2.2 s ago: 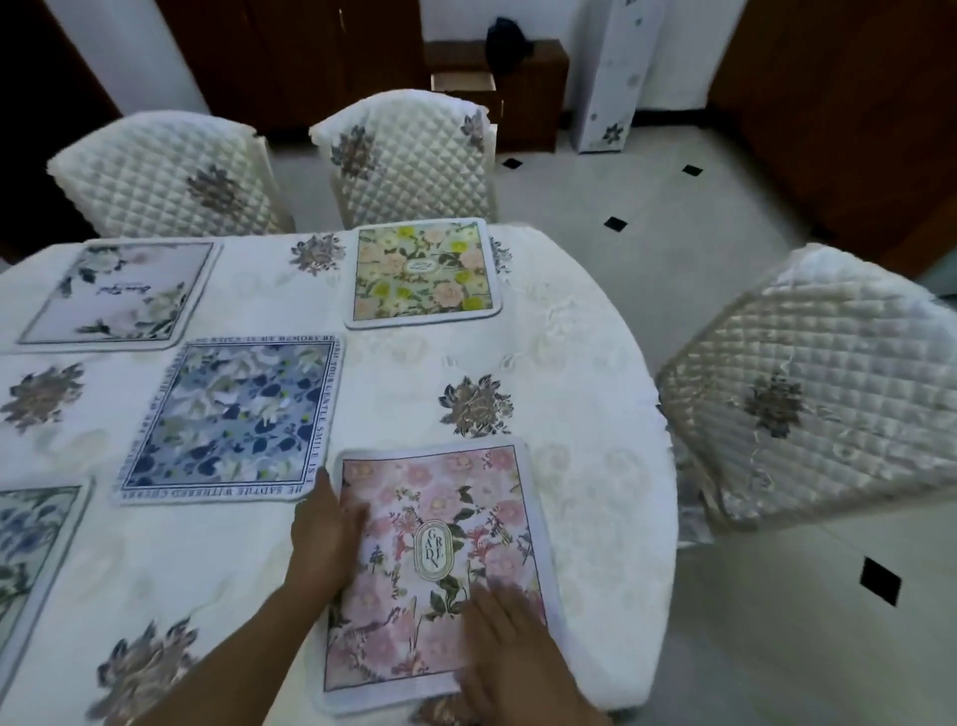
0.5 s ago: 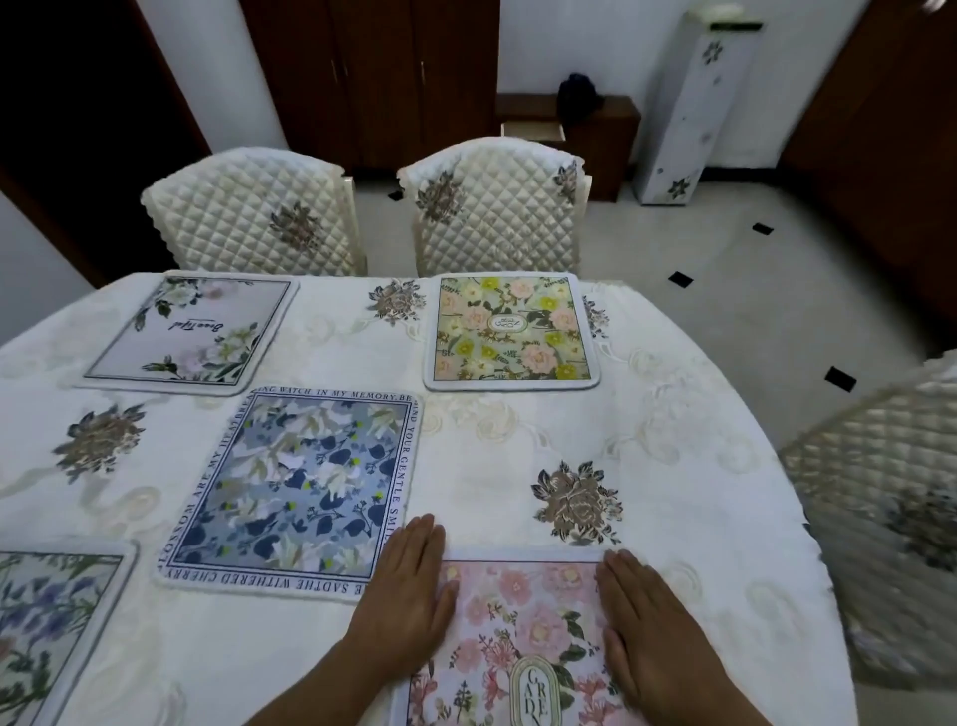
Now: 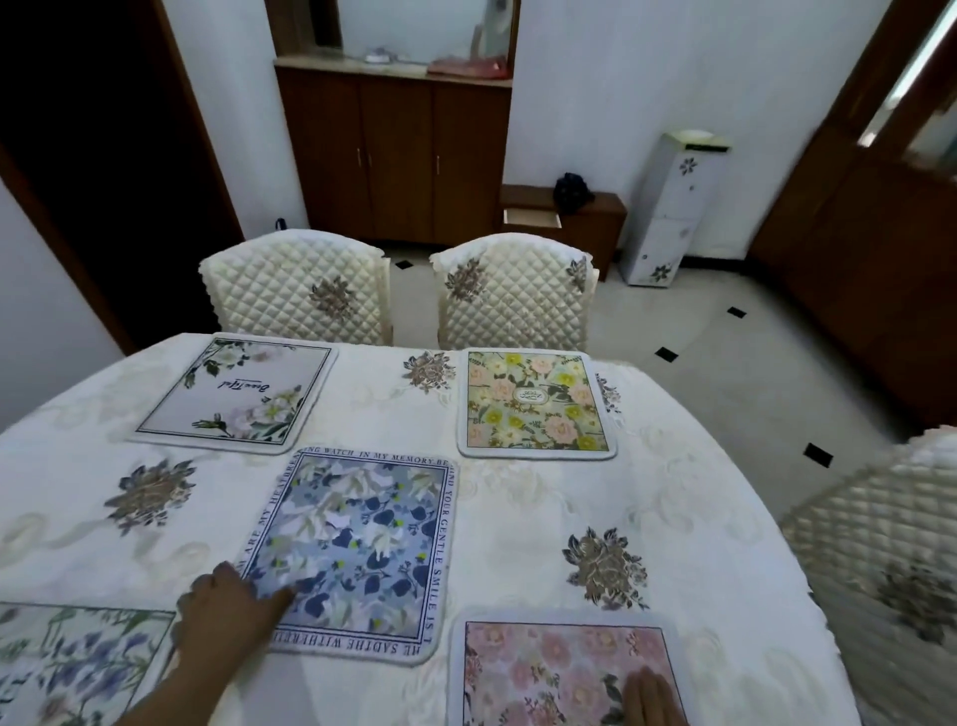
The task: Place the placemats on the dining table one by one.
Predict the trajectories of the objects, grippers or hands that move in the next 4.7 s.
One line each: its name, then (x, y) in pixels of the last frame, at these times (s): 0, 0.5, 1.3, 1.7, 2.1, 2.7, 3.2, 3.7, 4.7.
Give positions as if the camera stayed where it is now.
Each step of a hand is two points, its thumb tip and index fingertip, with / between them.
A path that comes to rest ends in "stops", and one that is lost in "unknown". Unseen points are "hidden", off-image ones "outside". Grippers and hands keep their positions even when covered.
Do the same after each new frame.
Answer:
blue floral placemat with lettered border: (356, 542) (347, 539) (570, 697) (727, 698) (900, 673) outside outside outside (732, 513)
left hand: (299, 591)/(232, 597) (254, 543)/(243, 548) outside (570, 696)/outside (791, 694)/outside outside outside outside (798, 608)/(815, 624)
right hand: outside (590, 712)/outside (685, 630)/(665, 627) (856, 638)/(908, 685) outside outside outside (941, 401)/outside (688, 444)/(699, 441)

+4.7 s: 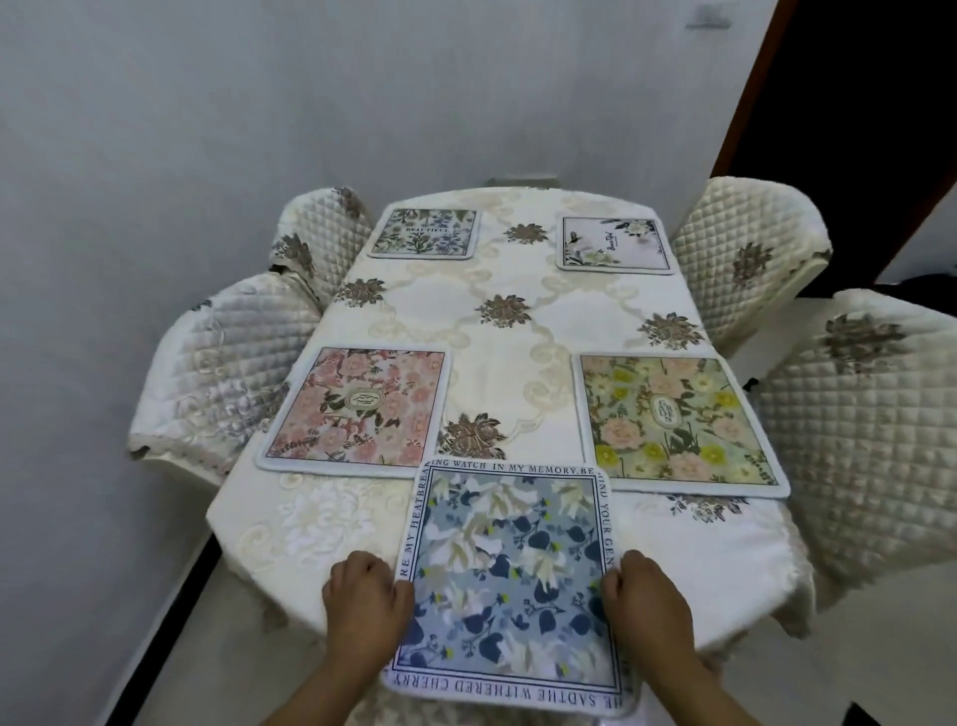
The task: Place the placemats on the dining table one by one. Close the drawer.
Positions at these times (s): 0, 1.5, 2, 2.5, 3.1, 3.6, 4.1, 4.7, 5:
blue floral placemat with lettered border: (510, 575) (480, 550) (476, 557) (471, 549) (480, 554) (479, 566) (479, 566) (479, 566) hidden
left hand: (400, 585)/(386, 605) (426, 481)/(409, 450) (429, 494)/(419, 453) (423, 549)/(403, 502) (393, 588)/(382, 541) (392, 610)/(388, 590) outside unknown
right hand: (616, 567)/(626, 588) (585, 538)/(589, 559) (506, 477)/(516, 439) (508, 568)/(519, 516) (558, 601)/(570, 547) (573, 595)/(576, 588) outside unknown

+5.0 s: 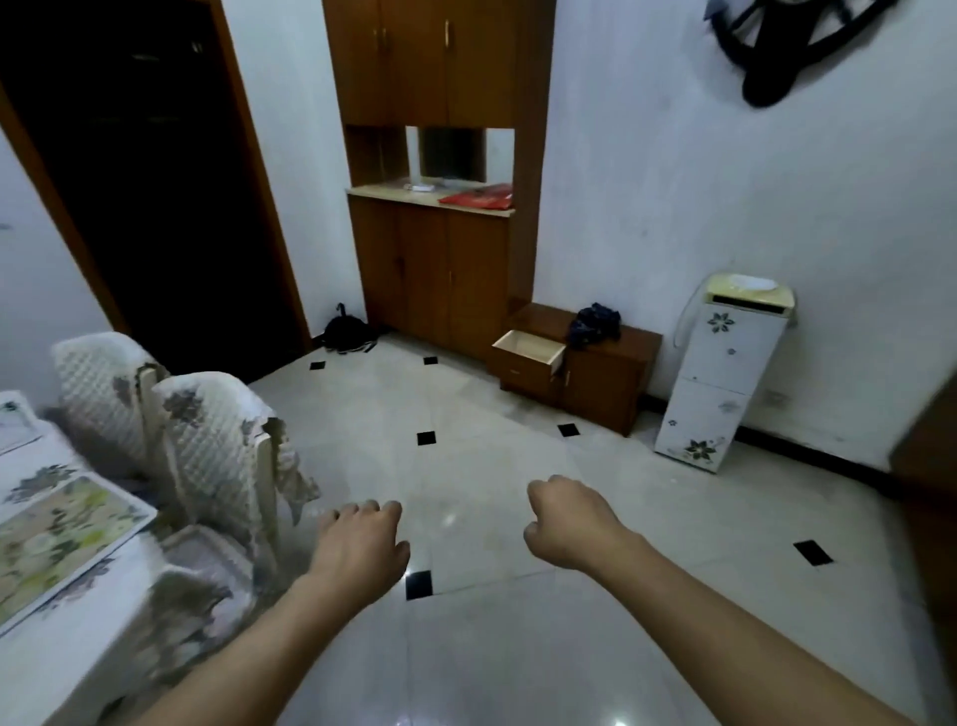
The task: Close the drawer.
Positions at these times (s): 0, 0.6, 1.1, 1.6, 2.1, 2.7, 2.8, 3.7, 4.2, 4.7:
left hand: (402, 536)/(389, 523) (494, 380)/(484, 374) (516, 316)/(511, 315) (499, 275)/(494, 276) (499, 269)/(498, 270) (508, 301)/(506, 302) (507, 311)/(505, 313) (509, 349)/(506, 349) (521, 339)/(527, 327) (524, 337)/(528, 327)
right hand: (537, 521)/(542, 514) (570, 391)/(573, 384) (569, 318)/(572, 318) (531, 277)/(534, 277) (523, 274)/(527, 276) (528, 305)/(530, 308) (525, 316)/(526, 317) (524, 350)/(529, 355) (538, 341)/(540, 334) (542, 340)/(546, 331)

